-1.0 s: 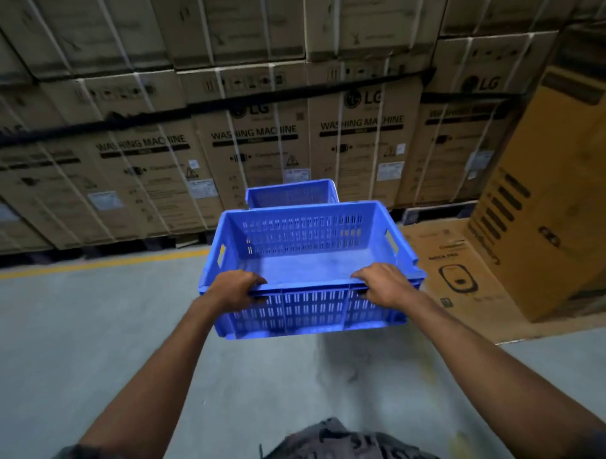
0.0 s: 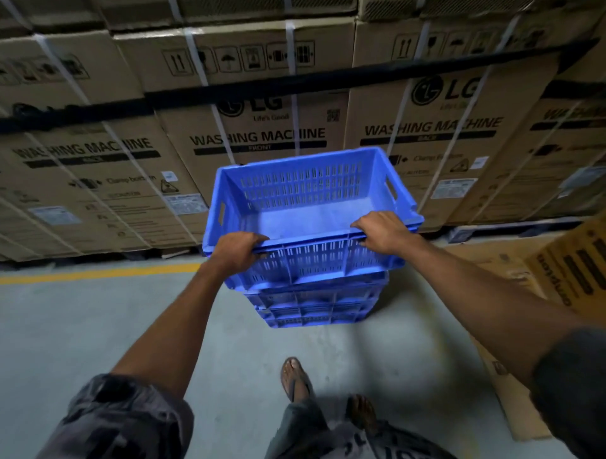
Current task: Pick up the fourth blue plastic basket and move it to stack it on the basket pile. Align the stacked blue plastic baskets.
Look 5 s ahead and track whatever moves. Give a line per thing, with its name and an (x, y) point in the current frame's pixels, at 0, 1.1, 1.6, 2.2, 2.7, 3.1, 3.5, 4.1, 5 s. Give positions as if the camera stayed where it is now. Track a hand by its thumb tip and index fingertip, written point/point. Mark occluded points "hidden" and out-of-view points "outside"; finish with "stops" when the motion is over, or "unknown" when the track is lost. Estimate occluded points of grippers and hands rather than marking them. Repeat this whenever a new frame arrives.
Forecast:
blue plastic basket: (311, 216) (311, 228) (310, 221) (312, 236) (310, 242) (311, 241) (310, 232) (308, 246) (310, 222)
left hand: (268, 252)/(268, 239) (264, 275)/(270, 270) (283, 272)/(282, 259) (285, 267)/(278, 262) (286, 271)/(276, 266) (283, 271)/(279, 266) (281, 288)/(278, 253) (252, 325)/(246, 288) (270, 260)/(255, 249)
right hand: (361, 240)/(355, 232) (357, 266)/(350, 263) (340, 270)/(340, 257) (351, 265)/(346, 258) (348, 267)/(346, 260) (354, 267)/(348, 262) (354, 290)/(345, 257) (373, 302)/(368, 272) (360, 261)/(368, 249)

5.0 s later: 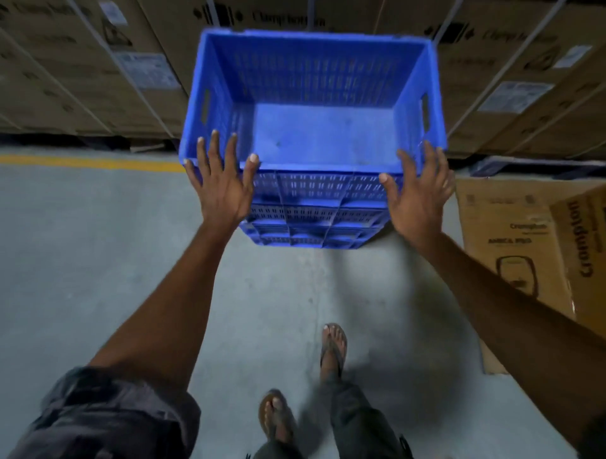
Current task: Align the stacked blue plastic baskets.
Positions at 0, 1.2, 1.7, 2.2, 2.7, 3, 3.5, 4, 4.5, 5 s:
left hand: (249, 165)/(228, 146) (274, 221)/(273, 217) (287, 236)/(291, 227) (288, 230)/(288, 229) (299, 249)/(296, 241) (293, 250)/(297, 240) (328, 249)/(326, 247) (352, 232)/(360, 229) (356, 238)/(363, 234) (302, 210)/(304, 191)
right hand: (382, 181)/(396, 165) (343, 222)/(343, 216) (344, 230)/(341, 230) (349, 230)/(349, 236) (334, 248)/(339, 247) (338, 245)/(338, 243) (368, 244)/(368, 244) (377, 237)/(377, 228) (376, 241)/(381, 233) (331, 218)/(330, 204)

